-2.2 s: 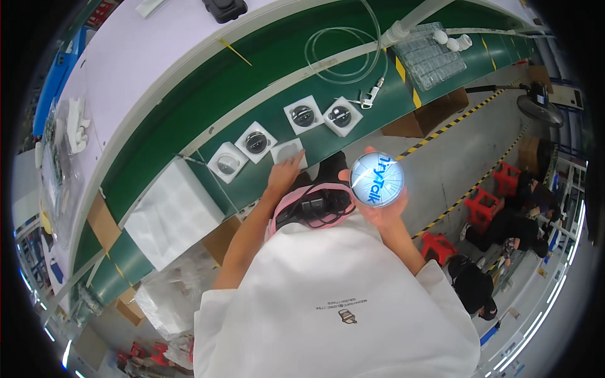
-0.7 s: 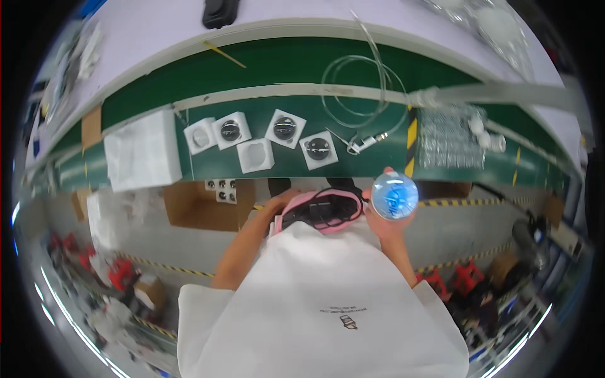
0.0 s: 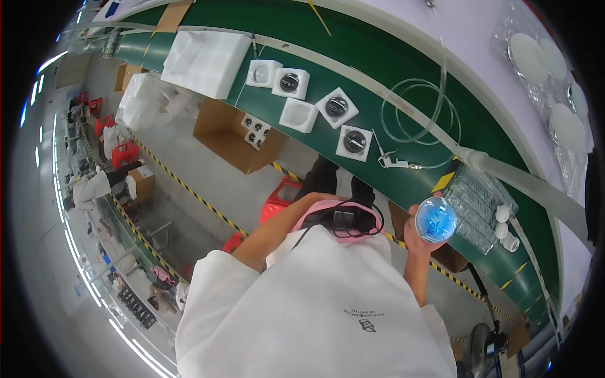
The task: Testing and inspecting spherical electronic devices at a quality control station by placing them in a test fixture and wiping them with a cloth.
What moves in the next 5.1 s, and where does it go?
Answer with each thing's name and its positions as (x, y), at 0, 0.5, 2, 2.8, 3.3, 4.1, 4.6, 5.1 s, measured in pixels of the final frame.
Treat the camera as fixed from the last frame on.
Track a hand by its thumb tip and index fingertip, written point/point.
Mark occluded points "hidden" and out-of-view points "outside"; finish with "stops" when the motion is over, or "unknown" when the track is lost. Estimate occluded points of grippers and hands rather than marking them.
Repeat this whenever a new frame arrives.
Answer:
white sphere device with glass dome: (436, 219) (352, 175) (224, 137) (252, 144) (298, 115) (298, 119) (299, 113) (299, 113)
left hand: (349, 199)/(349, 204) (295, 144)/(295, 147) (219, 160)/(224, 106) (240, 161)/(261, 108) (289, 121)/(314, 108) (292, 122)/(315, 108) (202, 65)/(194, 54) (194, 55)/(189, 46)
right hand: (444, 223)/(432, 194) (352, 184)/(356, 148) (237, 150)/(239, 123) (274, 155)/(262, 130) (321, 179)/(322, 165) (347, 189)/(351, 176) (357, 170)/(360, 161) (374, 183)/(376, 178)

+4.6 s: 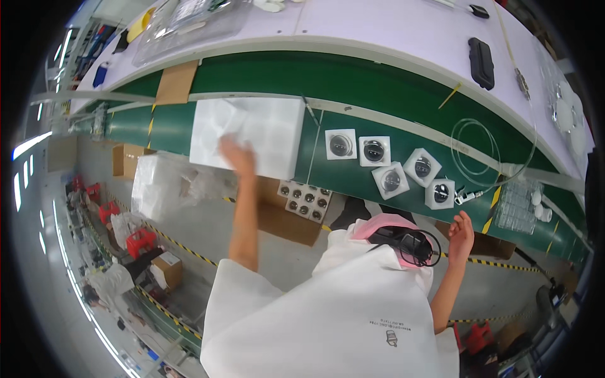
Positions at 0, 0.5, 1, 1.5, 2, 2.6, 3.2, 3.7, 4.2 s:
white foam holder: hidden hidden (420, 271) (482, 220) (461, 211) (462, 212) (482, 202) (500, 207) (497, 206)
white foam holder: hidden hidden (518, 249) (513, 206) (517, 215) stops
white sphere device with glass dome: (536, 198) (536, 198) (536, 198) (536, 198) (537, 197) (540, 207) (551, 237) (538, 235) (539, 237)
left hand: (269, 143)/(256, 130) (235, 128)/(223, 118) (445, 265)/(455, 249) (498, 220)/(495, 200) (470, 226)/(476, 202) (460, 221)/(474, 205) (485, 220)/(495, 193) (499, 223)/(513, 199) (500, 224)/(510, 193)
right hand: (466, 219)/(462, 211) (477, 224)/(474, 219) (486, 253)/(485, 214) (491, 215)/(501, 193) (529, 202)/(540, 194) (546, 212)/(541, 202) (553, 235)/(552, 222) (547, 233)/(539, 222) (546, 230)/(540, 220)

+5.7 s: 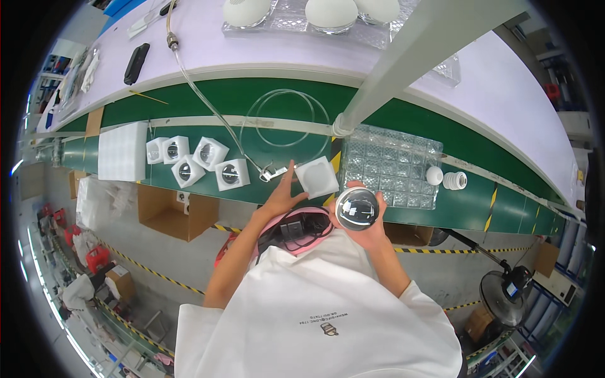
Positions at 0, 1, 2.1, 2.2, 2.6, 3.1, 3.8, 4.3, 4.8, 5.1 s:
white foam holder: (317, 178) (317, 178) (317, 178) (317, 178) (317, 178) (293, 142) (287, 140) (308, 150) (296, 141) (294, 146)
white sphere device with glass dome: (357, 209) (353, 211) (351, 214) (351, 215) (352, 212) (363, 208) (365, 197) (348, 197) stops
left hand: (308, 196)/(291, 160) (306, 195)/(290, 163) (308, 198)/(290, 161) (308, 199)/(291, 161) (311, 200)/(296, 159) (292, 165)/(287, 126) (282, 156)/(286, 124) (304, 161)/(294, 127) (299, 163)/(294, 126) (294, 168)/(277, 139)
right hand: (384, 188)/(348, 184) (380, 190)/(343, 186) (377, 193)/(339, 189) (377, 193)/(340, 189) (376, 192)/(342, 187) (384, 192)/(355, 186) (386, 181)/(356, 176) (370, 174)/(337, 175) stops

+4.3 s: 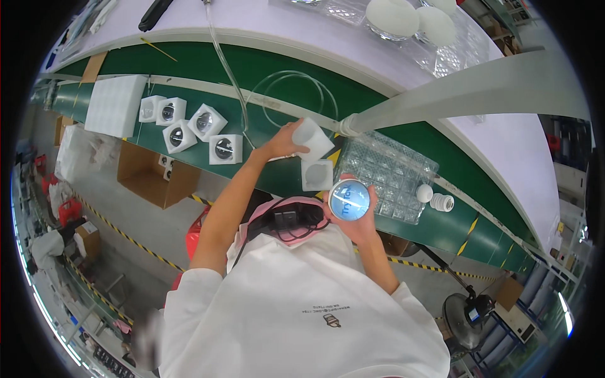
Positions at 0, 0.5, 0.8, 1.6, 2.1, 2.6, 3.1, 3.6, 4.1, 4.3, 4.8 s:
white foam holder: (311, 141) (301, 130) stops
white sphere device with glass dome: (349, 200) (353, 202) (350, 198) (335, 201) (344, 195) (329, 206) (327, 206) (341, 196) (330, 193) stops
left hand: (304, 151)/(301, 115) (298, 151)/(302, 113) (292, 156)/(282, 123) (329, 229)/(334, 171) (331, 223)/(346, 176) (326, 224)/(327, 175) (324, 227)/(326, 176) (334, 218)/(343, 166) (328, 215)/(336, 162) (325, 214)/(336, 163) (325, 211)/(343, 176)
right hand: (376, 183)/(342, 176) (378, 186)/(346, 178) (376, 183)/(343, 178) (361, 182)/(326, 178) (370, 182)/(340, 175) (351, 181)/(317, 181) (346, 181)/(314, 180) (362, 178)/(336, 169) (348, 176)/(323, 170) (345, 173)/(321, 170) (344, 171)/(321, 169)

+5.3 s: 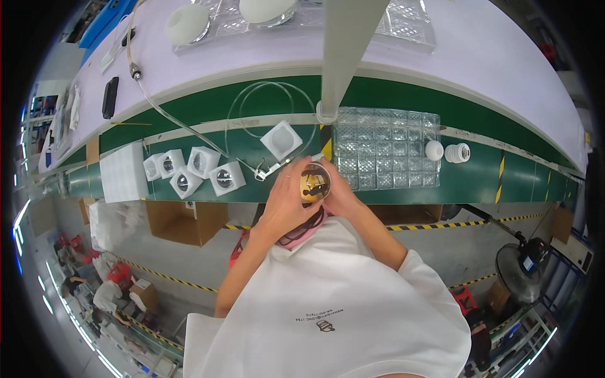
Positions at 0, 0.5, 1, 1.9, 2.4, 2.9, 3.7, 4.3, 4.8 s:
white foam holder: (317, 158) (317, 158) (317, 158) (317, 158) (315, 172) (316, 169) (301, 177) stops
white sphere device with glass dome: (314, 182) (313, 178) (281, 143) stops
white sphere device with glass dome: (434, 150) (434, 150) (434, 150) (433, 150) (418, 154) (349, 213) (320, 217) (331, 214) (333, 214)
left hand: (318, 200)/(309, 159) (318, 194)/(306, 156) (284, 156)/(285, 127) (278, 148)/(286, 118) (299, 176)/(301, 150) (311, 190)/(306, 157) (274, 158)/(261, 147) (280, 141)/(273, 132) (274, 149)/(262, 141)
right hand: (324, 158)/(305, 164) (324, 154)/(301, 164) (401, 162)/(395, 161) (428, 159)/(440, 142) (415, 163)/(422, 151) (367, 207)/(346, 186) (361, 234)/(310, 193) (361, 231)/(325, 190) (371, 228)/(321, 193)

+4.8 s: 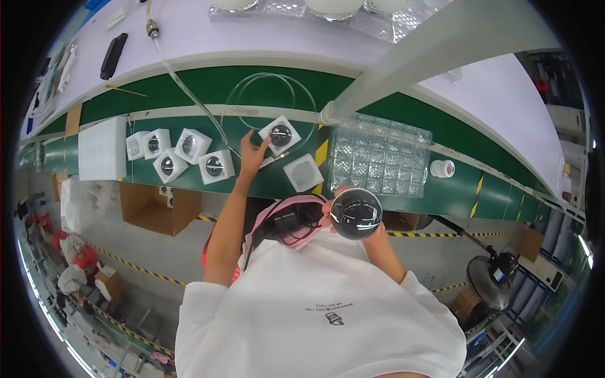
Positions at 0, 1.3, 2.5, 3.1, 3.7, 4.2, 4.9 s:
white foam holder: (303, 173) (194, 217) (144, 175) (135, 170) stops
white sphere device with glass dome: (356, 214) (226, 237) (99, 207) (100, 186) (118, 139) (134, 127) (114, 139)
left hand: (271, 142)/(258, 132) (213, 225)/(183, 213) (152, 184)/(142, 163) (152, 147)/(141, 139) (155, 154)/(150, 141) (150, 156)/(147, 141) (147, 154)/(145, 144)
right hand: (384, 229)/(334, 192) (265, 232)/(227, 227) (109, 207)/(118, 202) (116, 190)/(116, 178) (133, 137)/(132, 132) (147, 126)/(147, 125) (128, 136)/(128, 132)

